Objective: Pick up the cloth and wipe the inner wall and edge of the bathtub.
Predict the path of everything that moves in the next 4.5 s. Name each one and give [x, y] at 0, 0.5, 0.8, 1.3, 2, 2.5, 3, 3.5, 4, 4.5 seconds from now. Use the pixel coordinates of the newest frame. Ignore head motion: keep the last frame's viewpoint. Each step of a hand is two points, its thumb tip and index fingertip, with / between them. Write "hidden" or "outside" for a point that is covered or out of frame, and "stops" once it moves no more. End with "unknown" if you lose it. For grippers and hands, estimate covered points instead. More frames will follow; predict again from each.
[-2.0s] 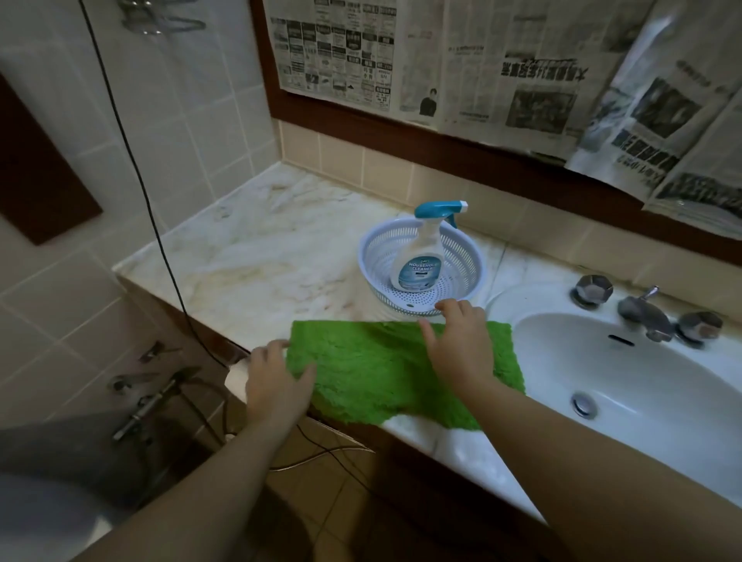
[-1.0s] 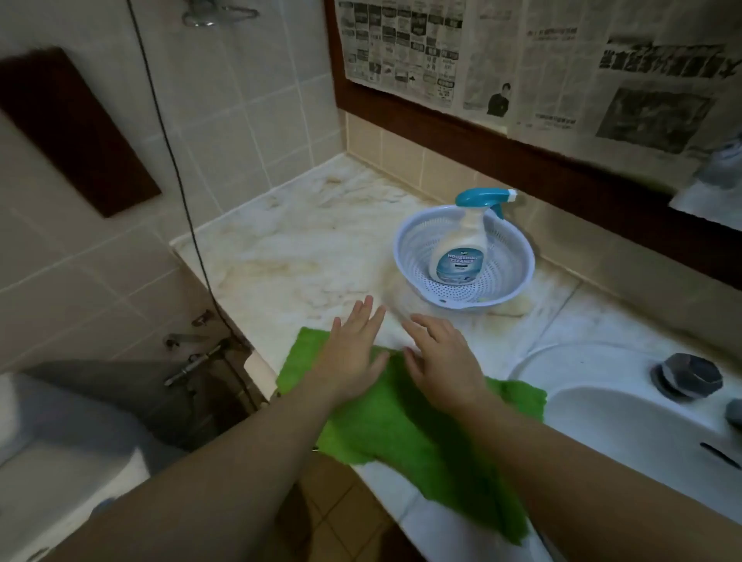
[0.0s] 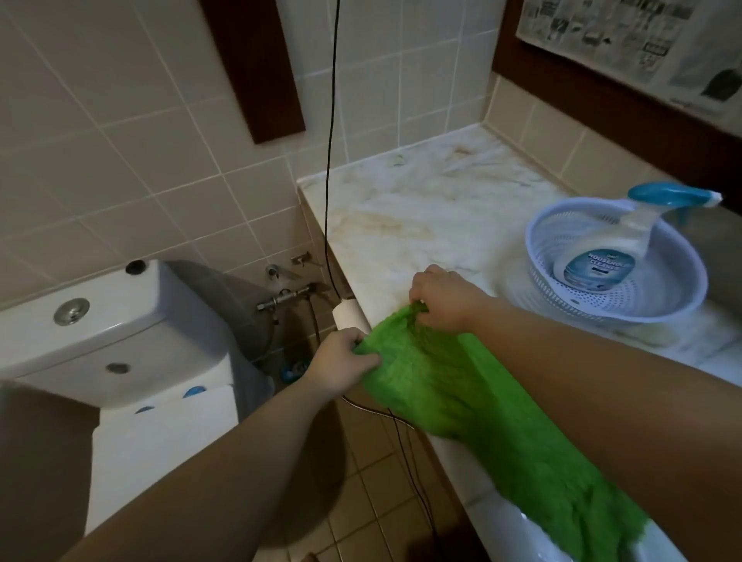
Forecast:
green cloth: [493, 423] [557, 449] [566, 459] [577, 468] [561, 452] [545, 483] [537, 480] [473, 424] [524, 463] [510, 445]
left hand: [378, 360]/[370, 358] [506, 411]/[511, 405] [616, 499]/[616, 456] [605, 454]/[615, 442] [511, 351]/[518, 349] [472, 435]/[488, 440] [502, 436]/[478, 420] [450, 390]/[444, 380] [568, 483]/[550, 437] [499, 429]/[488, 429]
right hand: [421, 317]/[419, 313] [554, 361]/[539, 348] [677, 434]/[641, 409] [668, 423]/[663, 403] [647, 430]/[635, 417] [622, 549]/[616, 520] [513, 504]/[577, 464] [438, 446]/[499, 400] [497, 497]/[589, 451] [476, 455]/[551, 409]

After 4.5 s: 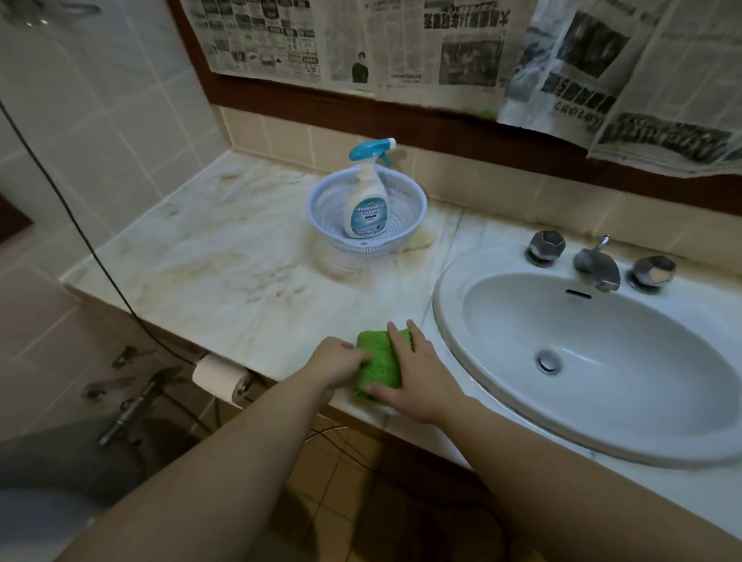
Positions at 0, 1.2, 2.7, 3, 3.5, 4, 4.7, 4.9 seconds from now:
green cloth: [381, 363] outside outside outside outside outside outside outside
left hand: [370, 359]/[365, 365] outside outside outside outside outside outside outside
right hand: [364, 386]/[390, 321] outside outside outside outside outside outside outside

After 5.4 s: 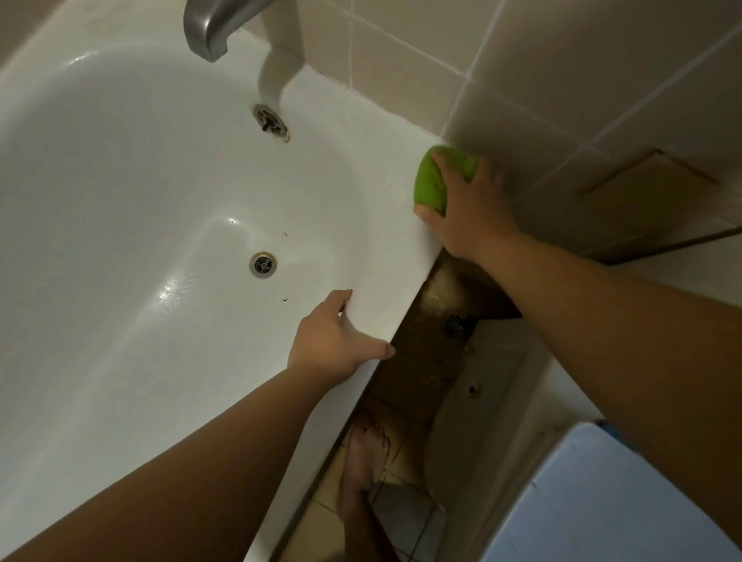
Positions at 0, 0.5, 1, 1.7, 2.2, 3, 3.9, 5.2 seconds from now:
green cloth: [442, 181] [433, 184] [411, 233] [333, 342] [318, 366] [333, 380] [234, 554] [245, 505]
left hand: [392, 346]/[355, 294] [394, 347]/[352, 292] [371, 395]/[331, 345] [321, 469]/[287, 405] [305, 499]/[270, 434] outside/[229, 506] outside outside
right hand: [417, 203]/[439, 148] [414, 209]/[422, 154] [393, 263]/[393, 210] [315, 373]/[315, 321] [308, 399]/[303, 351] [310, 413]/[315, 355] outside/[207, 540] [228, 543]/[232, 479]

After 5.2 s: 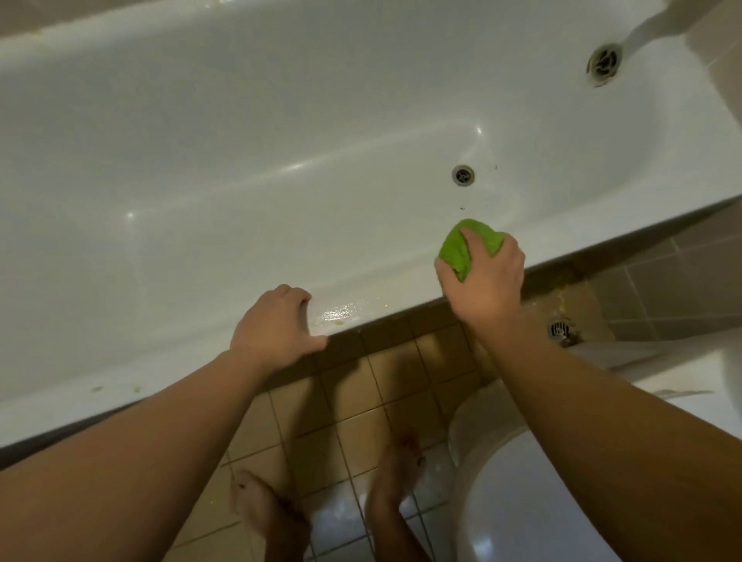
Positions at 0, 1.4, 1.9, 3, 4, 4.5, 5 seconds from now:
green cloth: [468, 248] [284, 322] [260, 329] [243, 320] [199, 347] [104, 381] [132, 366]
left hand: [329, 338]/[309, 295] [241, 370]/[218, 326] [228, 375]/[202, 331] [142, 402]/[132, 361] [76, 421]/[68, 375] [65, 426]/[59, 377] [61, 425]/[51, 379]
right hand: [443, 260]/[468, 229] [268, 349]/[271, 302] [243, 356]/[251, 311] [219, 336]/[244, 298] [179, 373]/[193, 325] [84, 416]/[95, 362] [109, 390]/[128, 344]

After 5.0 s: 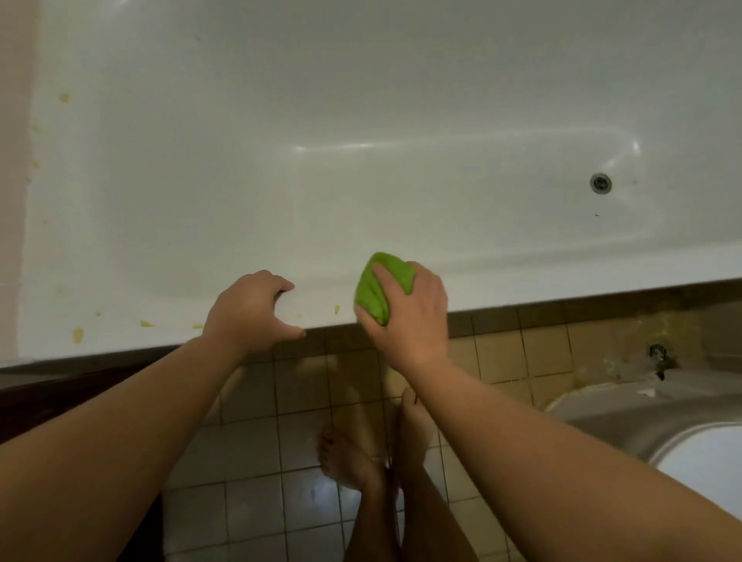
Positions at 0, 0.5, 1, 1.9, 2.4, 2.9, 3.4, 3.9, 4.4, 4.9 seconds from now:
green cloth: [385, 286] [495, 270] [403, 291] [252, 307] [305, 287] [367, 284] [303, 299] [164, 319] [136, 312] [118, 334]
left hand: [304, 327]/[290, 283] [308, 327]/[296, 286] [282, 330]/[271, 286] [217, 336]/[211, 291] [213, 337]/[209, 291] [214, 336]/[208, 290] [196, 339]/[189, 291] [116, 365]/[54, 302] [57, 374]/[16, 325] [10, 346]/[11, 310]
right hand: [362, 304]/[382, 265] [467, 281]/[497, 249] [381, 316]/[396, 270] [232, 332]/[245, 288] [277, 301]/[306, 267] [338, 292]/[373, 260] [281, 324]/[298, 276] [146, 335]/[160, 294] [118, 343]/[127, 292] [125, 375]/[99, 321]

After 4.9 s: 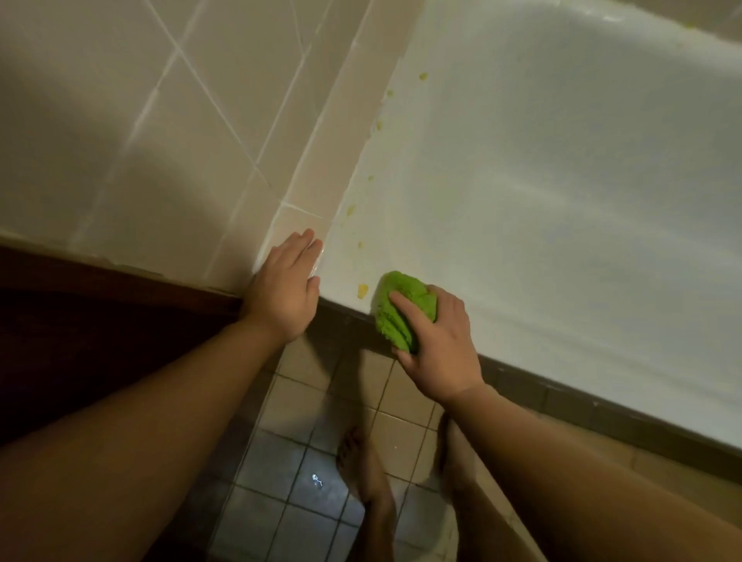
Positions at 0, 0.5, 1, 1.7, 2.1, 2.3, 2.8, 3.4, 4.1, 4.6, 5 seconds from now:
green cloth: [403, 309] [357, 271] [348, 236] [368, 264] [360, 204] [377, 253] [376, 285] [383, 271] [364, 274] [371, 296] [388, 270]
left hand: [313, 276]/[315, 243] [309, 281]/[311, 241] [312, 297]/[301, 250] [316, 277]/[306, 233] [316, 286]/[308, 235] [317, 285]/[308, 235] [312, 288]/[302, 240] [305, 277]/[305, 239] [308, 275]/[312, 234] stops
right hand: [389, 347]/[396, 292] [349, 298]/[343, 252] [340, 263]/[334, 217] [359, 294]/[350, 249] [345, 227]/[347, 186] [364, 282]/[363, 238] [373, 319]/[358, 276] [371, 292]/[368, 250] [352, 306]/[348, 260] [363, 327]/[354, 283] [370, 299]/[375, 252]

